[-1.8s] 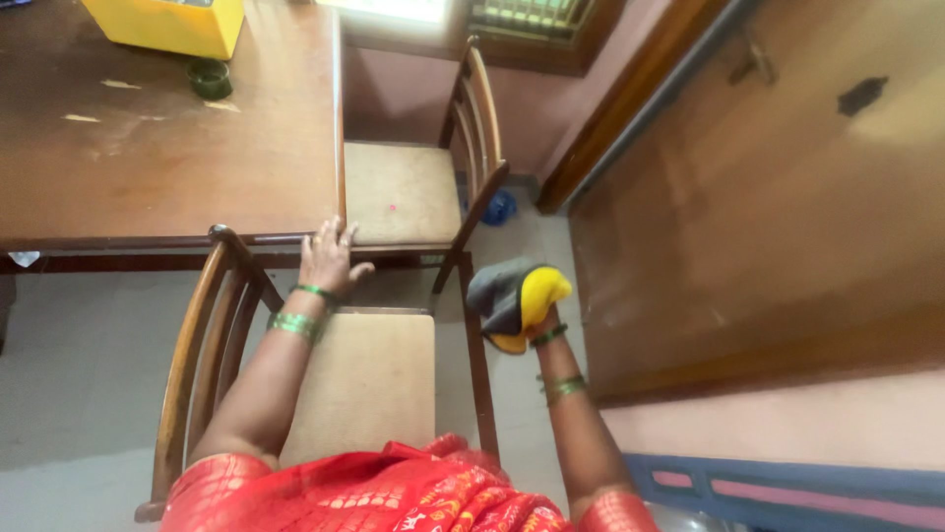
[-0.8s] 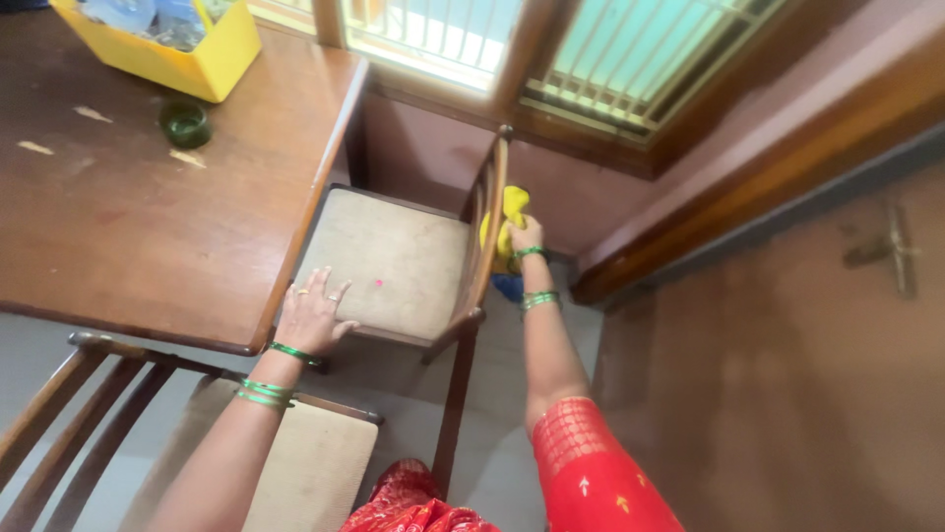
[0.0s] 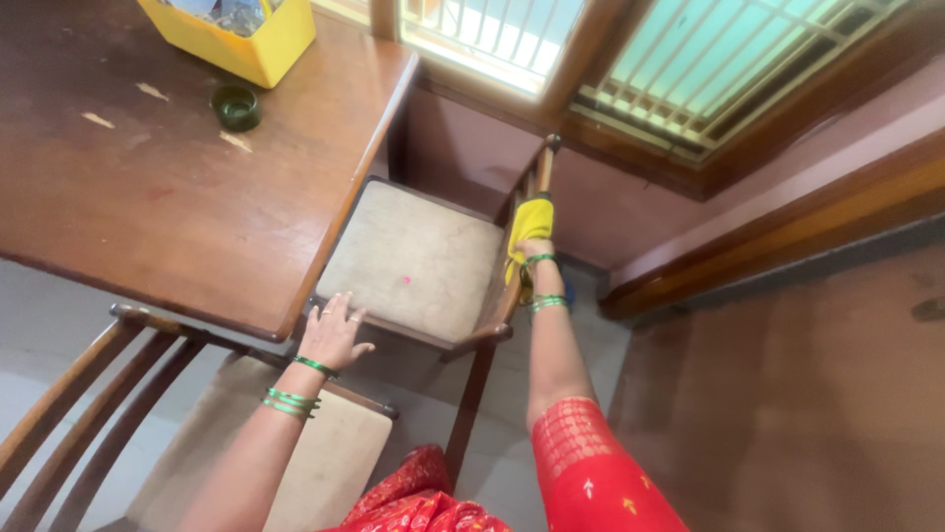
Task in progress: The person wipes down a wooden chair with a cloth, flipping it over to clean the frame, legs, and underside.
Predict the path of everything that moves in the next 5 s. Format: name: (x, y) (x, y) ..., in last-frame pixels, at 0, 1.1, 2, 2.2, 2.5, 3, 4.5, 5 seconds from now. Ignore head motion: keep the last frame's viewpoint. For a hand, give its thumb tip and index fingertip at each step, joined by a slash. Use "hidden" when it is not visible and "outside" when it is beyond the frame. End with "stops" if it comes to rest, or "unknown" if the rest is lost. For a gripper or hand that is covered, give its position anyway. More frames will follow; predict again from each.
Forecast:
wooden chair with beige seat: (416, 263) (501, 398) outside outside outside outside outside outside
yellow and grey cloth: (530, 228) outside outside outside outside outside outside outside
left hand: (369, 348)/(363, 309) (398, 487)/(412, 429) outside outside outside outside outside outside
right hand: (508, 241)/(516, 230) outside/(567, 507) outside outside outside outside outside outside

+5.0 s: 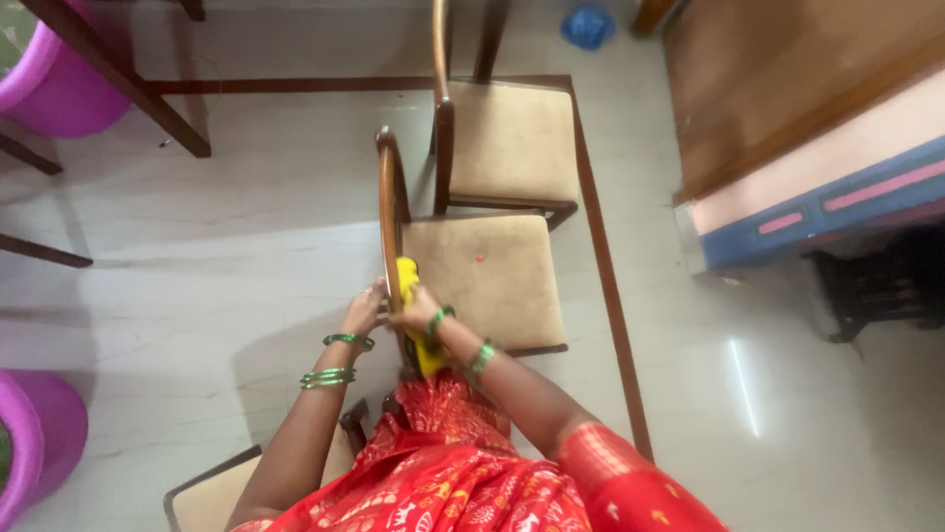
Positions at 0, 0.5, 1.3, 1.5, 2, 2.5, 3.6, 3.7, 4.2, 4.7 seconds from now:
wooden chair with beige seat: (480, 278) (450, 296) (449, 277) (431, 272) (407, 262) (393, 208) (353, 239) (348, 244) (306, 234) (280, 120)
yellow and grey cloth: (415, 307) (469, 282) (491, 248) (469, 223) (468, 229) (505, 255) (427, 318) (427, 324) (430, 303) (420, 271)
left hand: (384, 279)/(386, 282) (401, 294)/(385, 285) (353, 254)/(341, 248) (337, 250)/(327, 241) (300, 226)/(289, 222) (218, 182)/(196, 175) (184, 167)/(180, 180) (185, 170)/(177, 176) (76, 165)/(76, 153) outside
right hand: (386, 321)/(395, 296) (457, 280)/(461, 270) (487, 236)/(485, 231) (463, 208)/(461, 203) (462, 214)/(464, 210) (504, 237)/(508, 234) (405, 283)/(423, 292) (410, 284)/(424, 295) (411, 282)/(420, 289) (397, 251)/(432, 241)

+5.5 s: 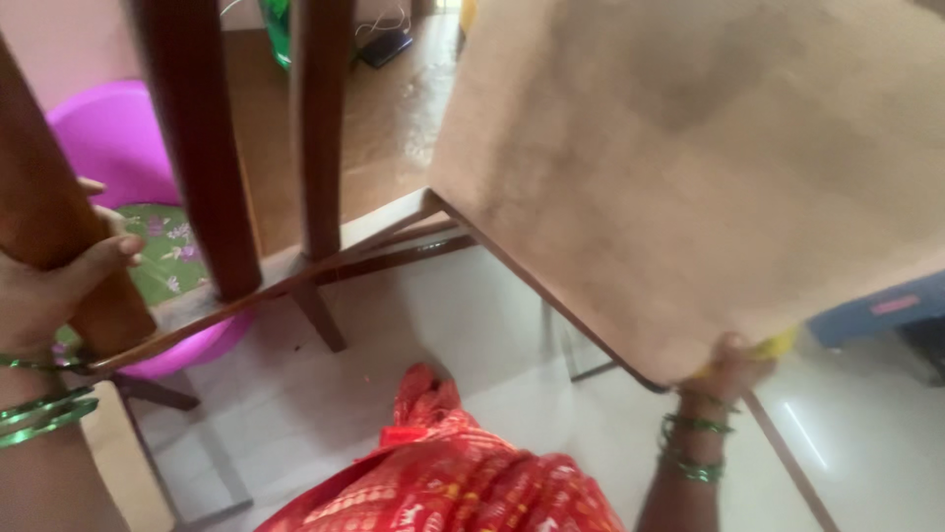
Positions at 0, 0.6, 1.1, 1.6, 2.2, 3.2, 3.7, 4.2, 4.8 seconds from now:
wooden chair with beige seat: (679, 155) (457, 19) (401, 51) (425, 64) outside stops
yellow and grey cloth: (768, 347) (571, 264) (516, 255) (559, 255) outside (490, 16) outside outside (517, 51)
left hand: (146, 246)/(103, 218) (62, 118)/(44, 115) (133, 128)/(113, 125) (153, 130)/(127, 137) (266, 113)/(278, 108) outside outside outside outside
right hand: (734, 338)/(767, 327) (536, 253)/(577, 232) (475, 248)/(519, 237) (565, 238)/(567, 245) outside (548, 32)/outside outside outside (471, 74)/(485, 15)

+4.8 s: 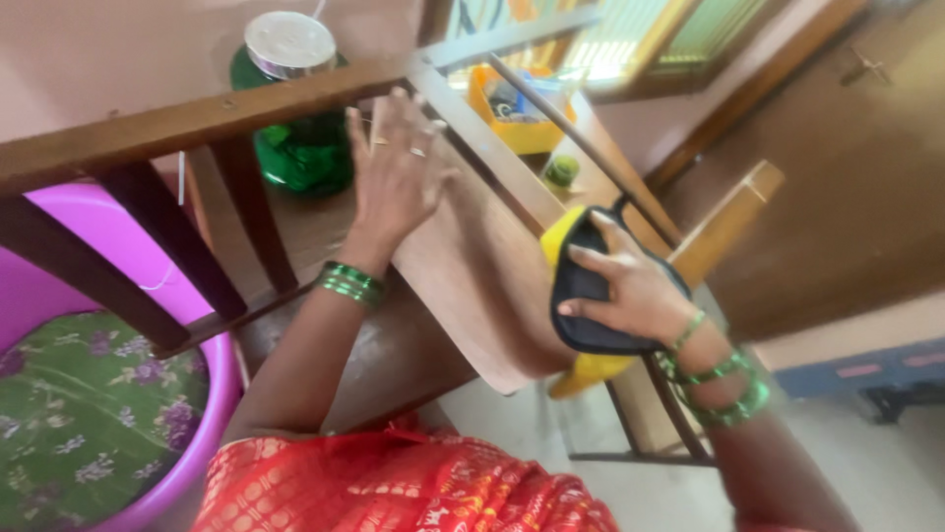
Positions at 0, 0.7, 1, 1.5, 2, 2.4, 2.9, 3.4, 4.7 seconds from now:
wooden chair with beige seat: (472, 251) (433, 250) (414, 248) (468, 241) (452, 262) (451, 257) (470, 249) (474, 251) (418, 228)
yellow and grey cloth: (605, 296) (494, 237) (445, 190) (447, 289) (459, 208) (448, 212) (425, 219) (405, 307) (330, 189)
left hand: (456, 181)/(437, 130) (273, 158)/(198, 143) (273, 158)/(202, 145) (274, 150)/(213, 137) (262, 147)/(202, 120) (258, 145)/(193, 120) (257, 137)/(180, 108) (250, 145)/(184, 127) (261, 152)/(190, 114)
right hand: (566, 313)/(567, 254) (423, 154)/(446, 109) (392, 108)/(416, 73) (412, 295)/(415, 268) (425, 202)/(450, 180) (405, 201)/(430, 153) (398, 205)/(400, 201) (367, 304)/(370, 284) (365, 157)/(367, 148)

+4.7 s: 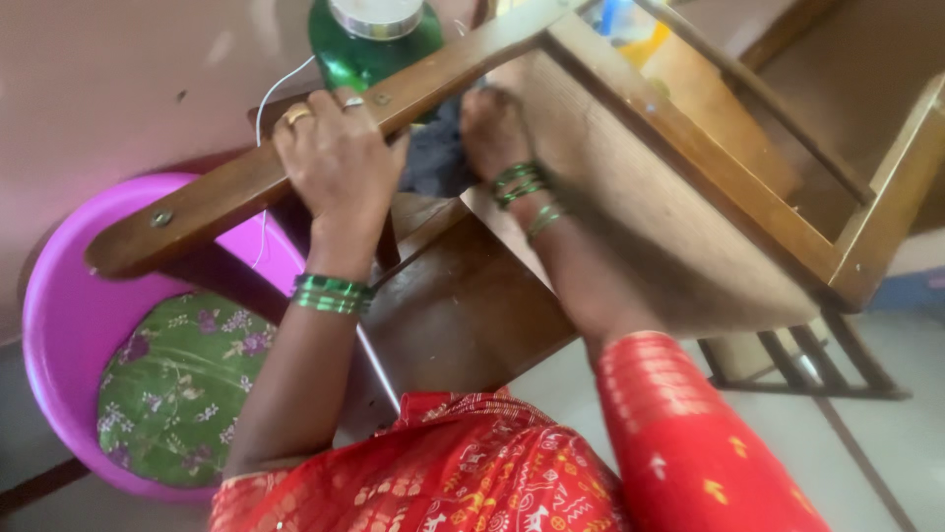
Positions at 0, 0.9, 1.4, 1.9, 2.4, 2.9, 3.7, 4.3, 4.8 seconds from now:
wooden chair with beige seat: (620, 207) (653, 201) (652, 217) (677, 213) (677, 213) (661, 228) (671, 219) (655, 244) (639, 243)
yellow and grey cloth: (440, 152) (511, 258) (591, 356) (590, 287) (547, 296) (502, 146) (601, 189) (620, 170) (496, 67)
left hand: (410, 131)/(341, 100) (404, 136)/(340, 116) (410, 128)/(335, 115) (575, 298)/(561, 267) (511, 248)/(519, 231) (529, 148)/(570, 106) (683, 263)/(701, 262) (669, 218)/(690, 150) (569, 68)/(527, 23)
right hand: (476, 113)/(474, 102) (519, 287)/(522, 288) (591, 342)/(583, 338) (627, 275)/(619, 251) (637, 269)/(632, 231) (801, 231)/(811, 202) (811, 236)/(820, 209) (800, 234)/(811, 207) (790, 232)/(804, 206)

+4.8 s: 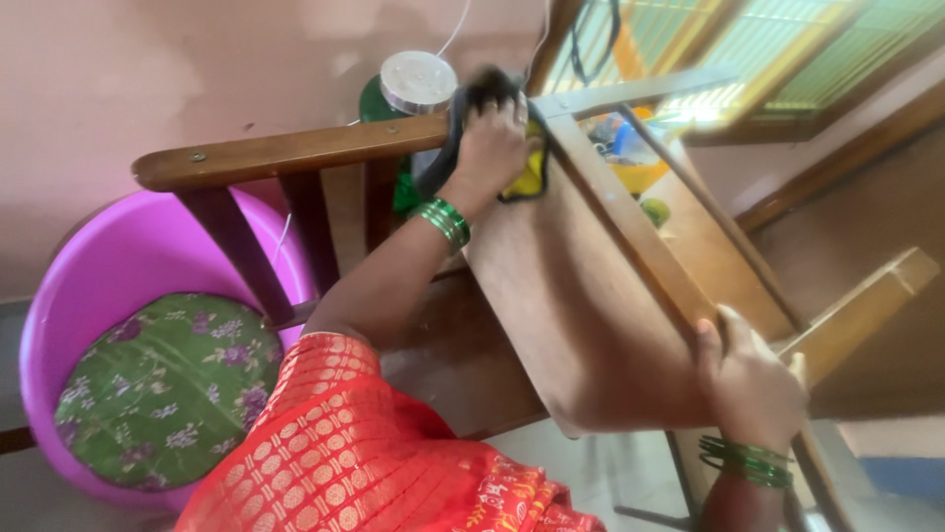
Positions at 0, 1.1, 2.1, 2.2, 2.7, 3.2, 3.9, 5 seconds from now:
yellow and grey cloth: (484, 136) (162, 190) (59, 226) outside (218, 213) (237, 232) (150, 268) (252, 257)
left hand: (543, 149)/(516, 109) (231, 200)/(188, 153) outside/(9, 234) outside/(5, 215) (249, 205)/(225, 191) (276, 262)/(252, 259) (120, 244)/(144, 247) (244, 215)/(221, 193)
right hand: (704, 322)/(726, 307) (706, 316)/(730, 307) (730, 317)/(751, 318) (732, 314)/(751, 312) (733, 319)/(750, 317) (733, 321)/(752, 319) (724, 318)/(746, 316) (733, 330)/(748, 324)

